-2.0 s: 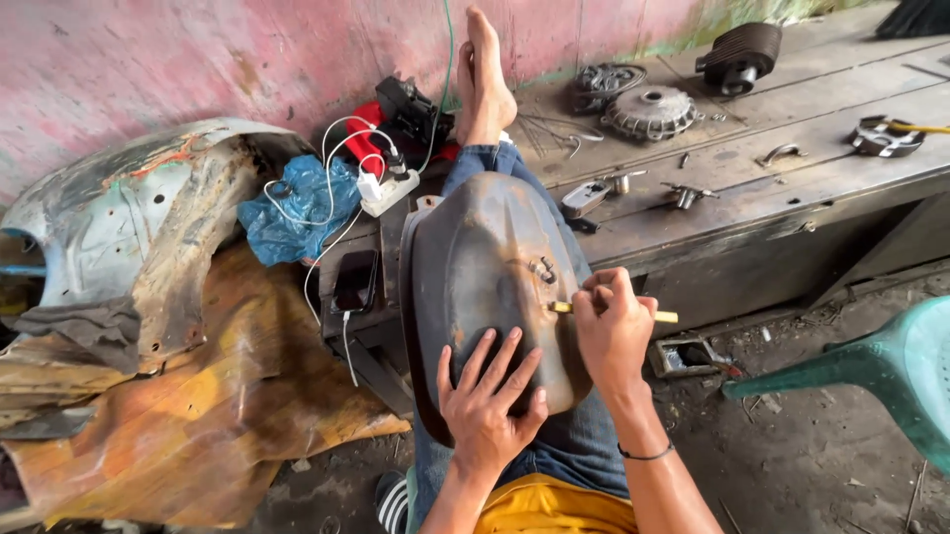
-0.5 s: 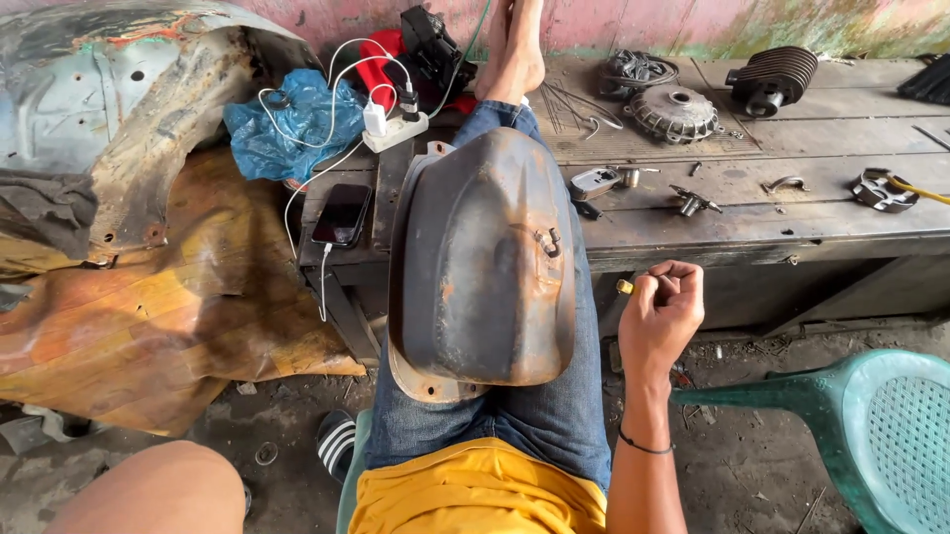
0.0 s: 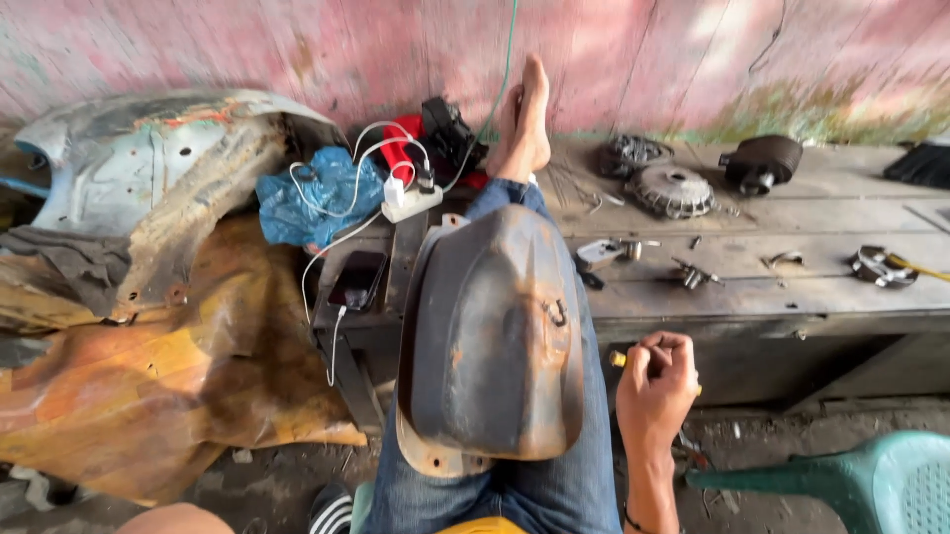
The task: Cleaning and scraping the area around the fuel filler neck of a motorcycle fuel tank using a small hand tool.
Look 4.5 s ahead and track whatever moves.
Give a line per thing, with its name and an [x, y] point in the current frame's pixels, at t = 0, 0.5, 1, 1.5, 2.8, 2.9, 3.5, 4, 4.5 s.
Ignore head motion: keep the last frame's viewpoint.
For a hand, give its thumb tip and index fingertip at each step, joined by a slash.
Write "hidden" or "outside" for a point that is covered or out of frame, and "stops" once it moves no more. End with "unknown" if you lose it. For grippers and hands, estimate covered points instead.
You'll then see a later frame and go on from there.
rusty grey motorcycle fuel tank: [491, 338] [491, 338] [491, 338] [491, 338] [524, 322] [528, 319] [542, 318] stops
small yellow wire brush: [652, 371] [648, 357] [637, 362] [622, 365] [616, 351] [609, 347] [625, 350] [625, 353] [630, 412]
left hand: [281, 431]/[242, 415] [228, 372]/[177, 345] unknown
right hand: [642, 348]/[644, 346] [644, 335]/[641, 328] [625, 338]/[620, 329] [585, 341]/[595, 349] [572, 336]/[588, 346] [567, 339]/[584, 347] [582, 340]/[602, 349] [587, 339]/[603, 347] [611, 378]/[611, 344]

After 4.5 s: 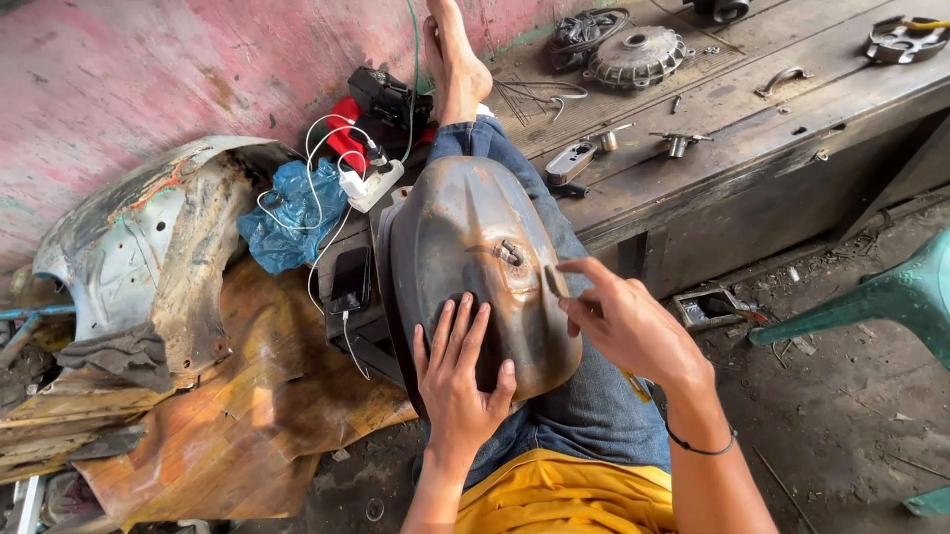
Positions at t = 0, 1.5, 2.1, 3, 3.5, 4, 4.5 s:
small yellow wire brush: [598, 334] [573, 309] [590, 323] [581, 313] [583, 323] [574, 314] [580, 331]
right hand: [569, 308]/[562, 274] [554, 288]/[546, 263] [556, 297]/[545, 277] [555, 288]/[546, 270] [556, 299]/[549, 277] [554, 291]/[547, 267] [551, 307]/[544, 285]

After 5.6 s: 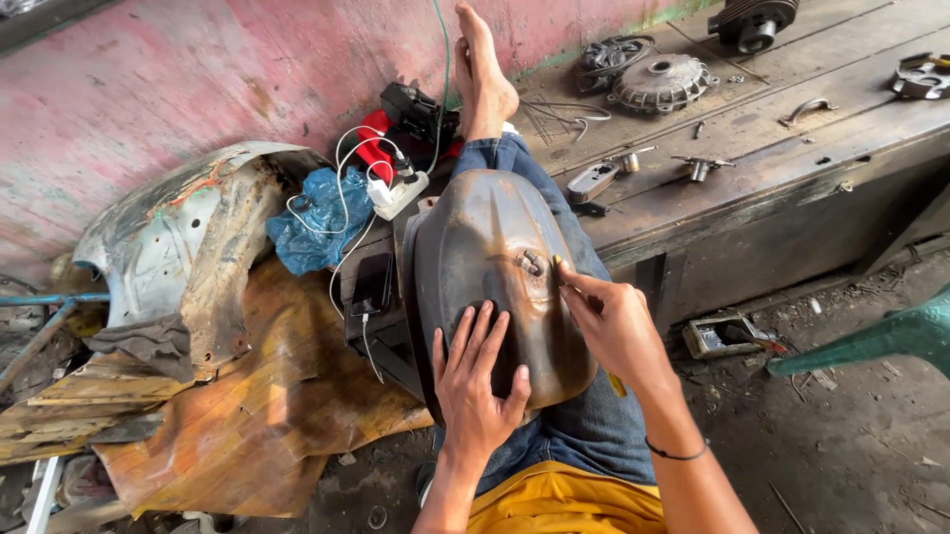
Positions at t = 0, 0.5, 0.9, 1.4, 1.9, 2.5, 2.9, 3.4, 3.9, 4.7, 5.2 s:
rusty grey motorcycle fuel tank: [500, 292] [500, 291] [500, 295] [499, 297] [501, 299] [504, 296] [502, 301] [491, 303] [490, 309] [487, 307] [481, 311]
small yellow wire brush: [588, 325] [611, 334] [613, 345] [590, 328] [615, 352] [642, 359] [655, 353] [654, 313] [642, 313] [653, 317] [655, 326]
left hand: [523, 371]/[506, 315] [522, 370]/[506, 314] [522, 370]/[506, 315] [523, 372]/[507, 316] [523, 375]/[506, 320] [526, 377]/[510, 322] [496, 372]/[472, 318] [470, 354]/[435, 305] [489, 348]/[483, 295] [463, 343]/[424, 300] [436, 327]/[402, 297]
right hand: [571, 303]/[568, 283] [576, 308]/[569, 291] [577, 313]/[568, 296] [572, 301]/[570, 279] [582, 320]/[573, 303] [602, 339]/[583, 322] [629, 340]/[613, 302] [626, 310]/[618, 292] [617, 302]/[604, 285] [632, 305]/[617, 279] [623, 295]/[617, 269]

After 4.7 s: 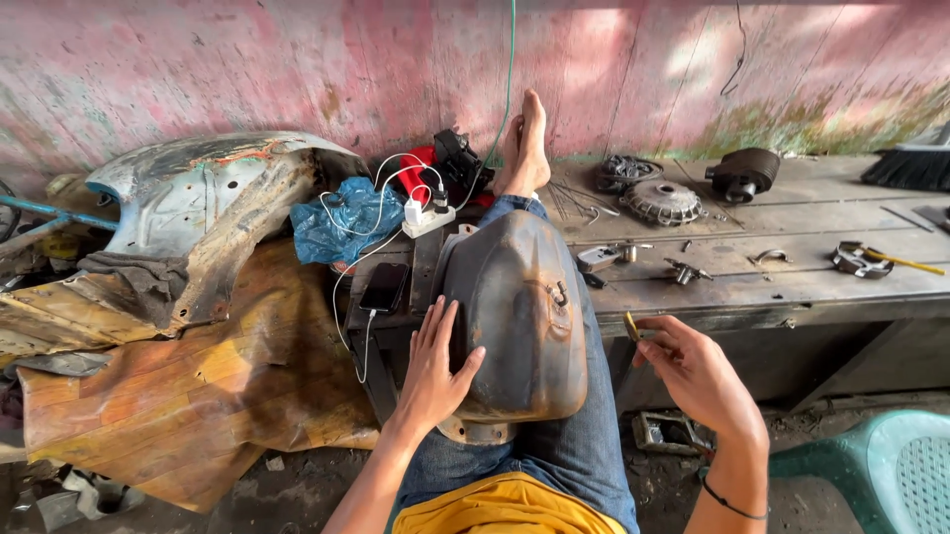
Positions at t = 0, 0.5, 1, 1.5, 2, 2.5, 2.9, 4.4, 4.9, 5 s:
rusty grey motorcycle fuel tank: [511, 322] [505, 324] [440, 293] [452, 310] [455, 312] [456, 316] [452, 317] [439, 322] [447, 318] [451, 318]
small yellow wire brush: [659, 363] [659, 372] [565, 222] [545, 221] [539, 218] [540, 227] [539, 232] [527, 245] [593, 240] [622, 257]
left hand: [481, 348]/[455, 301] [463, 326]/[433, 294] [481, 331]/[451, 282] [490, 349]/[473, 308] [493, 353]/[477, 312] [494, 355]/[476, 313] [491, 357]/[475, 315] [482, 358]/[468, 318] [504, 353]/[494, 298] [488, 312]/[491, 264]
right hand: [644, 348]/[634, 325] [637, 339]/[635, 317] [534, 234]/[521, 225] [516, 252]/[529, 246] [517, 252]/[527, 245] [518, 251]/[525, 246] [520, 257]/[530, 256] [512, 265]/[520, 263] [570, 240]/[574, 244] [602, 253]/[604, 260]

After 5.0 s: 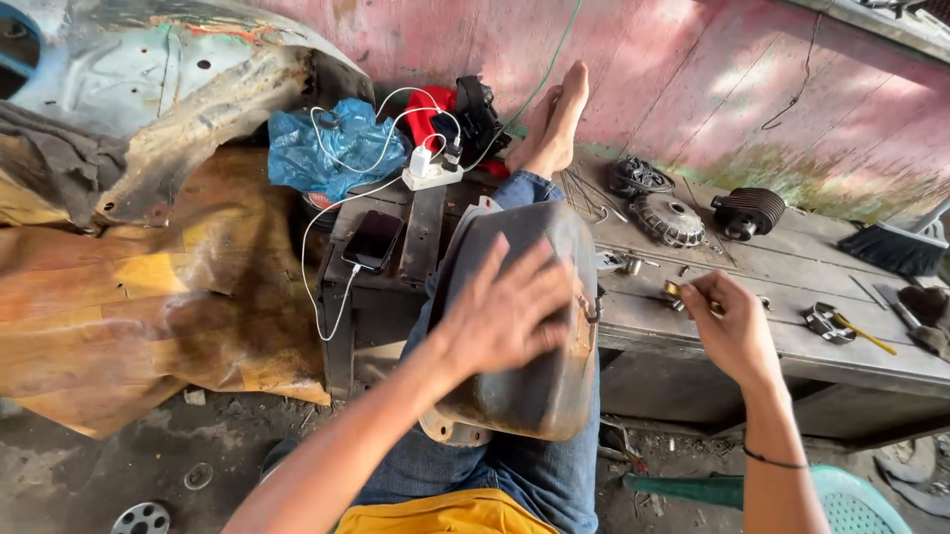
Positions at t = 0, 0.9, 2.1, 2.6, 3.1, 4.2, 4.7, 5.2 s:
rusty grey motorcycle fuel tank: [514, 320] [526, 328] [543, 319] [556, 317] [549, 310] [543, 302] [555, 312] [552, 304]
small yellow wire brush: [710, 304] [738, 443] [665, 432] [618, 470] [610, 457] [623, 323] [642, 265] [621, 473]
left hand: [570, 331]/[573, 271] [583, 246]/[581, 211] [513, 283]/[510, 240] [518, 281]/[518, 241] [514, 277]/[514, 238] [507, 266]/[513, 229] [519, 273]/[520, 231] [514, 275]/[514, 235]
right hand: [688, 292]/[686, 300] [736, 419]/[723, 424] [650, 417]/[644, 371] [605, 452]/[601, 402] [602, 438]/[590, 391] [618, 301]/[601, 274] [635, 252]/[631, 222] [604, 453]/[599, 404]

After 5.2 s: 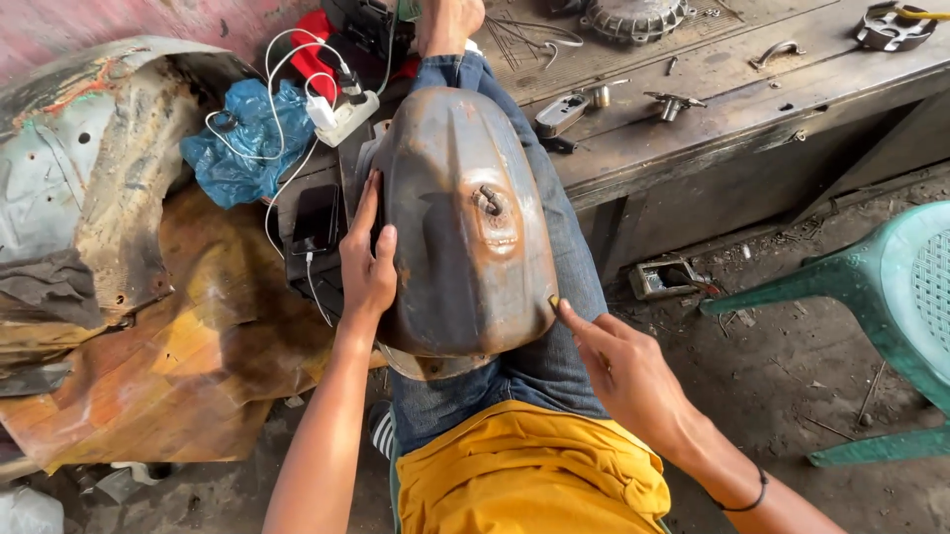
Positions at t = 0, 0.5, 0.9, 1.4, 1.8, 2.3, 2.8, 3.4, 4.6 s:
small yellow wire brush: [607, 360] [580, 321] [560, 229] [533, 135] [562, 215] [591, 344] [564, 231] [536, 147] [567, 224]
right hand: [585, 348]/[558, 303] [568, 303]/[530, 268] [551, 212]/[512, 187] [519, 125]/[491, 99] [540, 205]/[511, 173] [571, 329]/[540, 289] [548, 215]/[515, 186] [508, 131]/[495, 119] [552, 212]/[521, 178]

